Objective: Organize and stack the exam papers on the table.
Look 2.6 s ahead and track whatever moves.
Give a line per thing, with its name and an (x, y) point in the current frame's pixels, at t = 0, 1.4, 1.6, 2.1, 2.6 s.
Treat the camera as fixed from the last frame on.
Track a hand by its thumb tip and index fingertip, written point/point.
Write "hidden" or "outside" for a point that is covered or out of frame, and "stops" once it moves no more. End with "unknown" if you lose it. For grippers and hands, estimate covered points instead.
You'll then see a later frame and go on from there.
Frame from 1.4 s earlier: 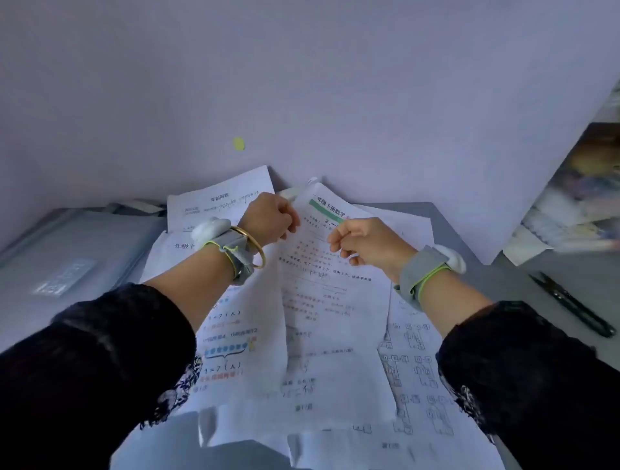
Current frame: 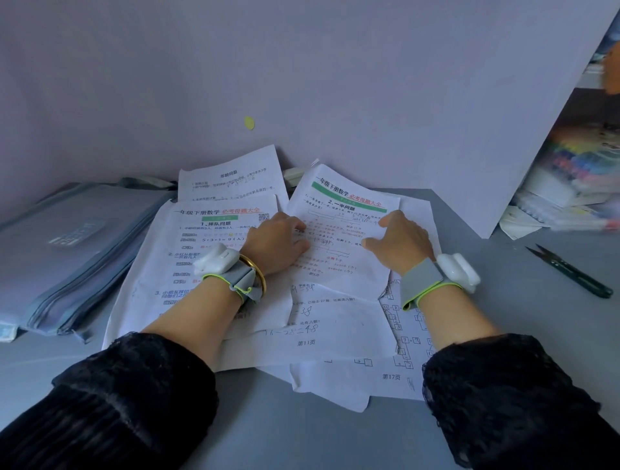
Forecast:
worksheet with long green banner: (339, 233) (353, 164) (359, 171) (331, 203) (316, 228)
left hand: (310, 238)/(304, 224) (283, 204)/(285, 203) (279, 199)/(283, 193) (209, 244)/(206, 227) (182, 249)/(155, 215)
right hand: (363, 239)/(385, 223) (386, 192)/(388, 192) (389, 199)/(389, 195) (362, 219)/(362, 215) (346, 234)/(347, 230)

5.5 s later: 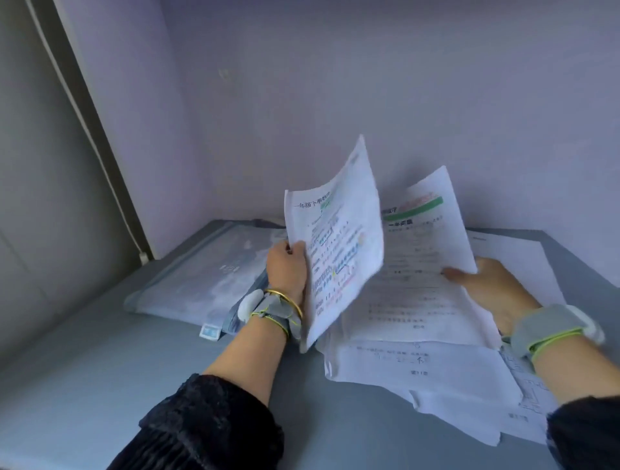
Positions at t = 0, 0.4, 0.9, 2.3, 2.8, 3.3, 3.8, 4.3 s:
worksheet with long green banner: (426, 262) (446, 246) hidden hidden hidden hidden hidden hidden
worksheet with QR code and blue diagrams: (334, 242) (380, 256) (424, 169) hidden hidden (471, 190) (404, 226) (424, 183)
word problem sheet, page 11: (417, 357) (417, 357) (417, 357) (403, 316) (385, 279) (382, 259) (325, 240) (316, 162)
left hand: (301, 244)/(302, 257) (315, 238)/(317, 245) (329, 201)/(330, 194) (349, 277)/(342, 271) (330, 251)/(330, 252) (323, 241)/(324, 246) (318, 230)/(321, 233) (334, 221)/(347, 218)
right hand: (441, 267)/(440, 266) (428, 240)/(413, 253) (453, 212)/(452, 200) unknown

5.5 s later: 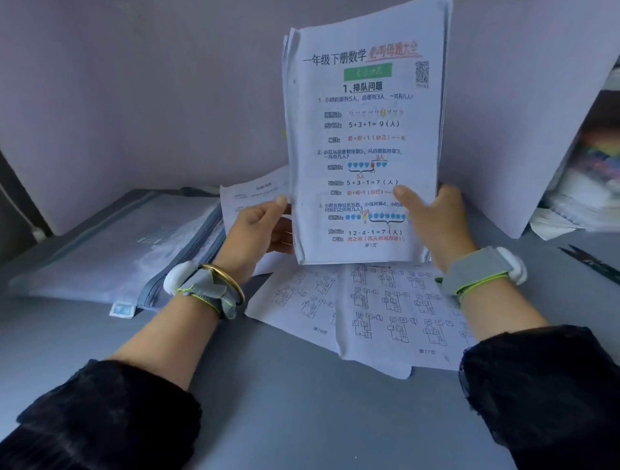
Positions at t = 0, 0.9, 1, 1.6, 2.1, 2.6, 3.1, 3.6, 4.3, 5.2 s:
worksheet with QR code and blue diagrams: (366, 145) (439, 159) (441, 154) (407, 177) (344, 221) (346, 181) (375, 157) (369, 172) (466, 204) (399, 207)
arithmetic sheet, page 17: (397, 305) (390, 271) (353, 232) (310, 232) hidden hidden hidden hidden hidden hidden
arithmetic sheet, page 18: (300, 300) (300, 300) (300, 300) (300, 300) (300, 300) (300, 300) (300, 300) (300, 300) (365, 282) (325, 174)
left hand: (287, 201)/(301, 217) (333, 220)/(333, 220) (301, 206)/(301, 205) (281, 210)/(283, 209) (276, 185)/(300, 205) (298, 196)/(300, 185) (327, 174)/(333, 171) (329, 210)/(321, 210) (336, 273)/(309, 242) (320, 220)/(329, 221)
right hand: (398, 182)/(399, 189) (457, 200)/(458, 206) (456, 199)/(459, 207) (423, 212)/(422, 215) (382, 232)/(385, 232) (387, 216)/(419, 196) (396, 208)/(401, 194) (385, 227)/(390, 214) (482, 245)/(482, 257) (427, 233)/(421, 241)

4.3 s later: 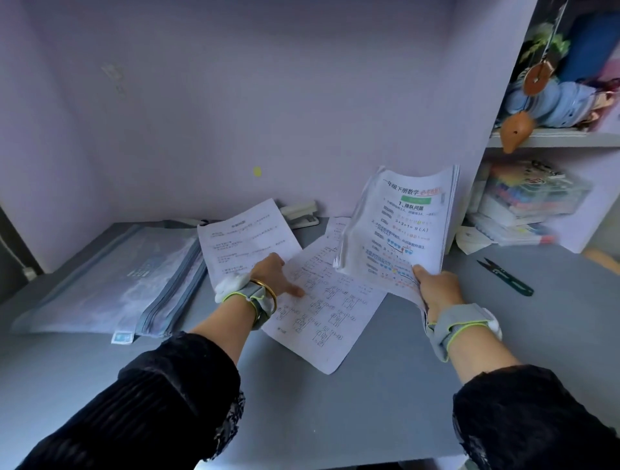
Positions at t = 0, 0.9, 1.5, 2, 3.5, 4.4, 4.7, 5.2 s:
worksheet with QR code and blue diagrams: (402, 233) (348, 240) (353, 216) (379, 212) (407, 217) (411, 216) (402, 215) (350, 222)
arithmetic sheet, page 18: (325, 300) (288, 221) hidden hidden hidden hidden hidden hidden
sheet with sparse text questions: (247, 244) (247, 244) (247, 244) (247, 244) (247, 244) (247, 244) (247, 244) (250, 261)
number pattern worksheet: hidden hidden hidden hidden (381, 289) (355, 281) (361, 293) (361, 293)
left hand: (303, 293)/(281, 268) (287, 251)/(295, 252) (302, 235)/(306, 230) (339, 240)/(343, 240) (336, 274)/(330, 259) (326, 268)/(317, 268) (307, 256)/(285, 245) (235, 282)/(200, 254)
right hand: (414, 264)/(416, 273) (371, 259)/(367, 265) (376, 244)/(379, 246) (394, 260)/(399, 250) (416, 254)/(413, 259) (410, 254)/(407, 259) (403, 255)/(399, 262) (363, 259)/(359, 264)

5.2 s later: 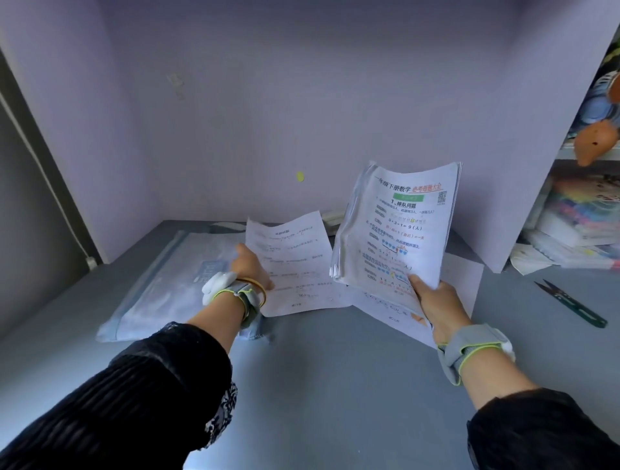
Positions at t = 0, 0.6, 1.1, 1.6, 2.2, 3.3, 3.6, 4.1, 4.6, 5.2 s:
worksheet with QR code and blue diagrams: (397, 233) (434, 217) (387, 246) (419, 219) (459, 205) (497, 228) (484, 233) (474, 236) (440, 248) (389, 232)
sheet with sparse text questions: (295, 266) (330, 204) (326, 244) hidden hidden hidden hidden hidden hidden hidden
number pattern worksheet: (407, 308) (407, 308) (407, 308) (407, 308) (407, 308) (414, 301) (412, 301) (403, 303) (369, 248) (318, 193)
left hand: (276, 286)/(243, 255) (298, 233)/(297, 227) (324, 252)/(326, 273) (358, 243)/(362, 235) (388, 235)/(391, 231) (392, 297)/(359, 283) (395, 290)/(362, 282) (386, 286)/(379, 284) (354, 262)/(351, 256) (309, 234)/(330, 237)
right hand: (410, 272)/(405, 277) (425, 264)/(415, 271) (415, 277)/(412, 277) (423, 264)/(428, 254) (466, 259)/(479, 242) (489, 271)/(481, 278) (481, 274)/(474, 283) (476, 276)/(469, 288) (451, 281)/(445, 292) (406, 267)/(411, 277)

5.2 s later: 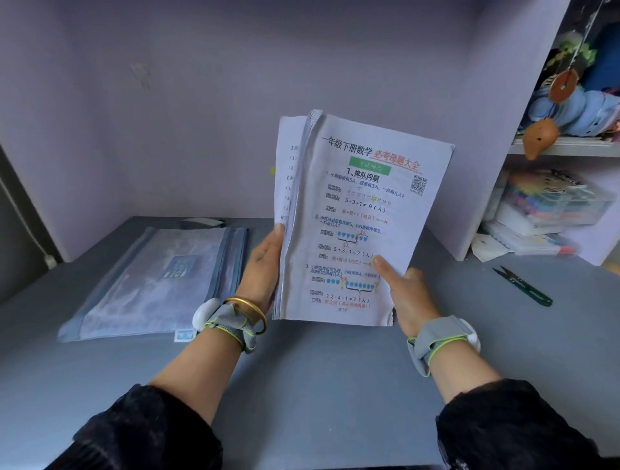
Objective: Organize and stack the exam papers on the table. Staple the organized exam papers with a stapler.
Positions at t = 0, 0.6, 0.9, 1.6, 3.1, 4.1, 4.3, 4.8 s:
worksheet with QR code and blue diagrams: (358, 223) (354, 212) (340, 216) (348, 213) (350, 205) (376, 214) (373, 216) (370, 215)
number pattern worksheet: (289, 184) (363, 117) hidden hidden hidden hidden hidden hidden
white stapler: (322, 215) (322, 215) (322, 215) (322, 215) (322, 215) (322, 215) (322, 215) (341, 205)
left hand: (280, 225)/(302, 229) (300, 240)/(300, 231) (296, 236)/(298, 229) (302, 225)/(299, 218) (321, 256)/(321, 248) (306, 227)/(309, 224) (302, 223)/(302, 214) (307, 220)/(296, 214)
right hand: (375, 256)/(381, 266) (372, 249)/(392, 229) (374, 247)/(376, 241) (382, 242)/(383, 235) (372, 266)/(380, 264) (399, 247)/(397, 246) (399, 244)/(398, 242) (397, 242)/(395, 241)

